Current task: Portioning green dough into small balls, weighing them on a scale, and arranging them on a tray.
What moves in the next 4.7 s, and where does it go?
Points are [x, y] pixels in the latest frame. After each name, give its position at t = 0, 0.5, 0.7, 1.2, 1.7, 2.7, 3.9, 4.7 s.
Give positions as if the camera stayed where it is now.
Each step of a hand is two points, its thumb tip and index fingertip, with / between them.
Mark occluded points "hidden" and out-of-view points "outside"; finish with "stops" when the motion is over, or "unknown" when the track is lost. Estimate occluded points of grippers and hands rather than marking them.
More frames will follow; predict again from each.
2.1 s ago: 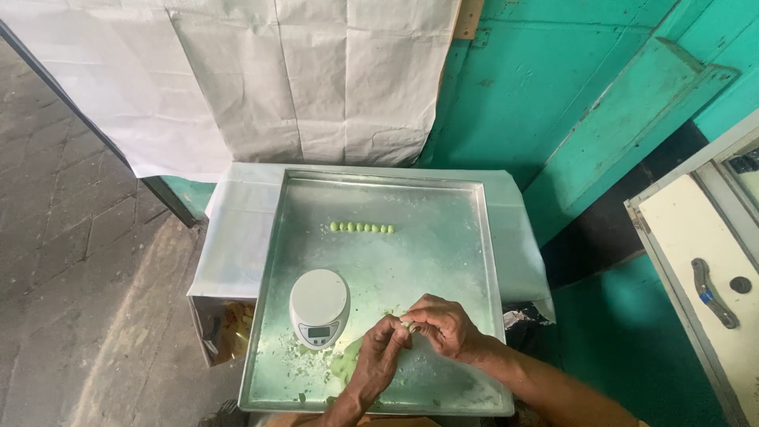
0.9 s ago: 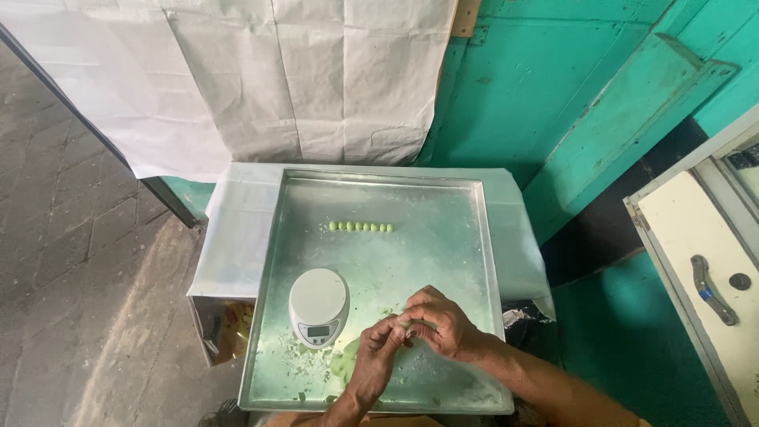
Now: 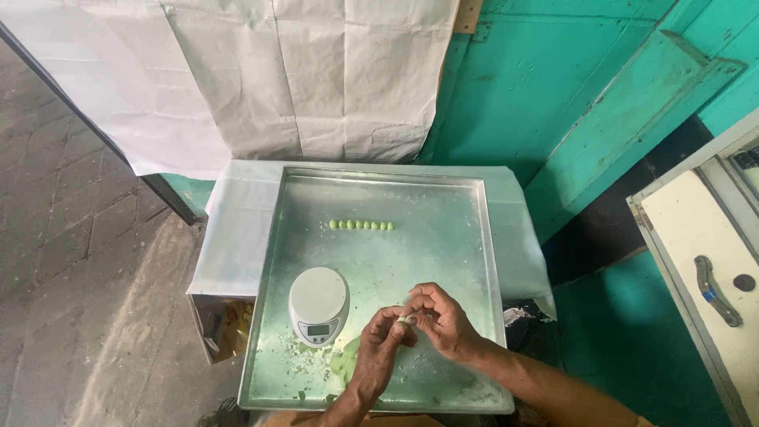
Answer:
left hand: [402, 325]/[411, 318] [393, 325]/[399, 334] [395, 322]/[400, 341] [404, 325]/[418, 331] [407, 326]/[420, 336] [402, 328]/[415, 311] [314, 326]/[356, 276] [313, 333]/[346, 273]
right hand: [409, 319]/[409, 299] [403, 329]/[401, 317] [401, 332]/[408, 319] [402, 335]/[398, 314] [406, 336]/[399, 317] [414, 333]/[401, 305] [346, 354]/[346, 291] [353, 348]/[350, 288]

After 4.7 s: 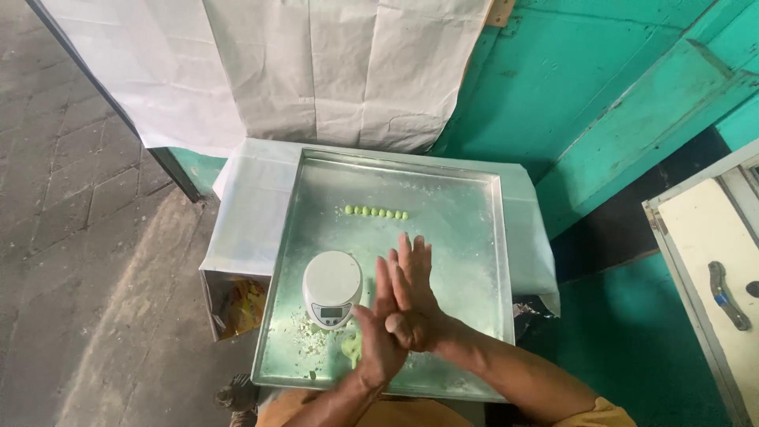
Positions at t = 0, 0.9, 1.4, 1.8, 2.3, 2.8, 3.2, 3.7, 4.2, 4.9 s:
left hand: [350, 308]/[379, 253] [347, 338]/[361, 279] [345, 293]/[370, 252] [368, 308]/[380, 264] [334, 299]/[376, 269] [328, 289]/[362, 254] [326, 313]/[343, 261] [322, 305]/[361, 260] [335, 295]/[368, 252] [355, 317]/[353, 270]
right hand: [389, 325]/[389, 266] [369, 318]/[364, 260] [372, 326]/[372, 273] [380, 311]/[379, 259] [359, 314]/[355, 264] [359, 318]/[353, 265] [353, 320]/[352, 272] [351, 316]/[348, 271] [358, 325]/[353, 267] [358, 312]/[350, 265]

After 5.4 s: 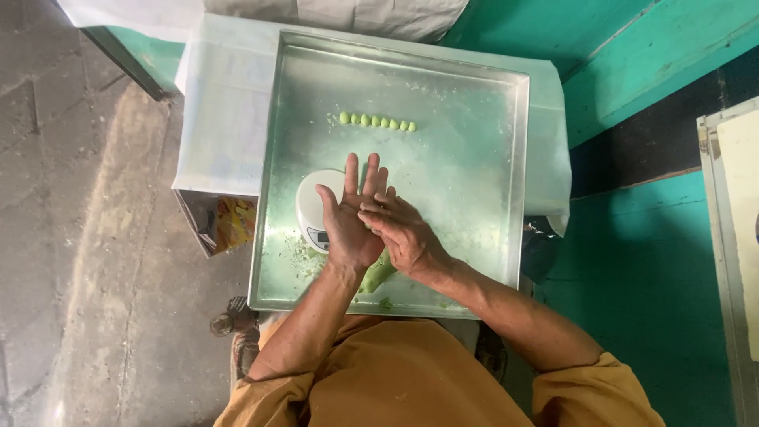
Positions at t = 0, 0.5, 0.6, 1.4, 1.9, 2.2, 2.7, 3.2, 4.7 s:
small green dough ball: hidden [431, 143] [427, 136] [417, 129] stops
left hand: [312, 190]/[351, 155] [278, 229]/[319, 186] [278, 238]/[320, 195] [288, 238]/[321, 206] [399, 280]/[402, 254] [398, 274]/[405, 251] [397, 271]/[403, 248] [396, 272]/[403, 248] [410, 219]/[414, 217]
right hand: [372, 231]/[358, 213] [426, 148]/[429, 136] [424, 141]/[428, 128] [418, 133]/[418, 128] [422, 230]/[417, 225] [427, 249]/[415, 234] [429, 228]/[416, 221] [415, 229]/[412, 232] [417, 229]/[415, 221]

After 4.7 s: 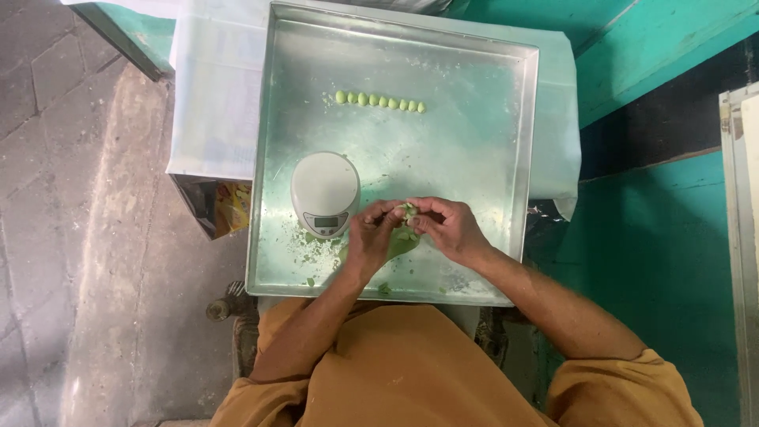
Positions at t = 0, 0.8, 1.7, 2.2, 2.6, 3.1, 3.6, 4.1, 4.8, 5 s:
small green dough piece: [407, 212] [414, 209] [326, 177] [336, 177] [405, 220] [403, 218] [362, 198] [327, 181] [410, 227] [415, 224]
left hand: [403, 205]/[408, 203] [420, 215]/[416, 195] [325, 197]/[306, 163] [338, 185]/[334, 179] [405, 224]/[407, 216] [396, 220]/[398, 217] [387, 215]/[386, 210] [326, 183]/[317, 167] [412, 237]/[408, 228] [420, 235]/[414, 221]
right hand: [411, 215]/[410, 207] [419, 207]/[431, 199] [414, 213]/[417, 204] [417, 216]/[415, 212] [408, 223]/[407, 221] [413, 219]/[409, 215] [413, 220]/[415, 217] [411, 222]/[406, 220] [416, 228]/[412, 220] [419, 228]/[416, 214]

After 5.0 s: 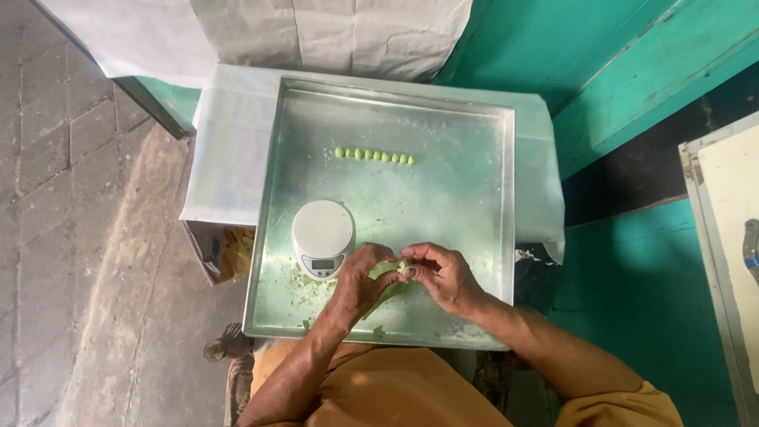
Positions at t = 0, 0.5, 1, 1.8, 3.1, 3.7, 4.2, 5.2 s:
left hand: [407, 277]/[401, 263] [398, 269]/[397, 272] [395, 278]/[404, 278] [408, 263]/[408, 252] [402, 266]/[404, 275] [400, 261]/[406, 255] [408, 271]/[423, 271] [395, 272]/[399, 281]
right hand: [406, 269]/[403, 256] [400, 277]/[401, 268] [408, 274]/[413, 264] [410, 257]/[406, 253] [415, 261]/[412, 257] [417, 258]/[413, 256] [416, 270]/[416, 270] [406, 278]/[406, 254]

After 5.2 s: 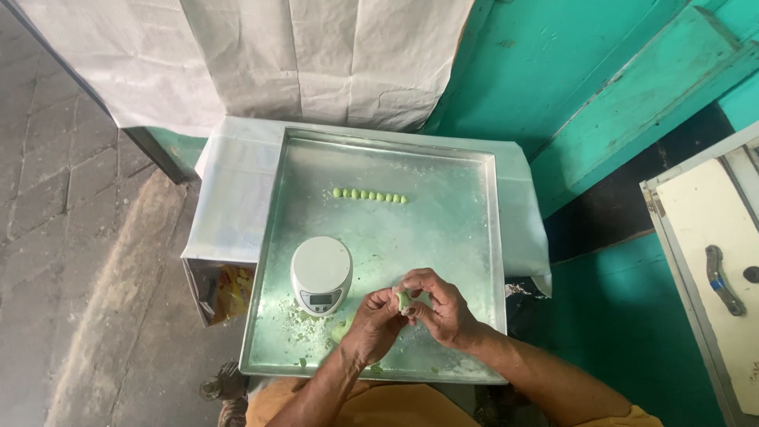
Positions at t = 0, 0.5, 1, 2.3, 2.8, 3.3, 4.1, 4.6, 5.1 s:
small green dough piece: [403, 300] [400, 282] [405, 283] [408, 283] [407, 294] [409, 288] [406, 287] [406, 301] [406, 289]
left hand: [397, 298]/[400, 308] [402, 288]/[399, 287] [403, 286]/[407, 284] [408, 289]/[409, 286] [402, 294]/[404, 296] [405, 290]/[406, 288] [404, 290]/[407, 289] [400, 302]/[407, 307] [404, 291]/[409, 289]
right hand: [408, 304]/[407, 282] [408, 292]/[403, 275] [414, 285]/[410, 281] [417, 281]/[407, 277] [414, 291]/[413, 279] [413, 297]/[409, 282] stops

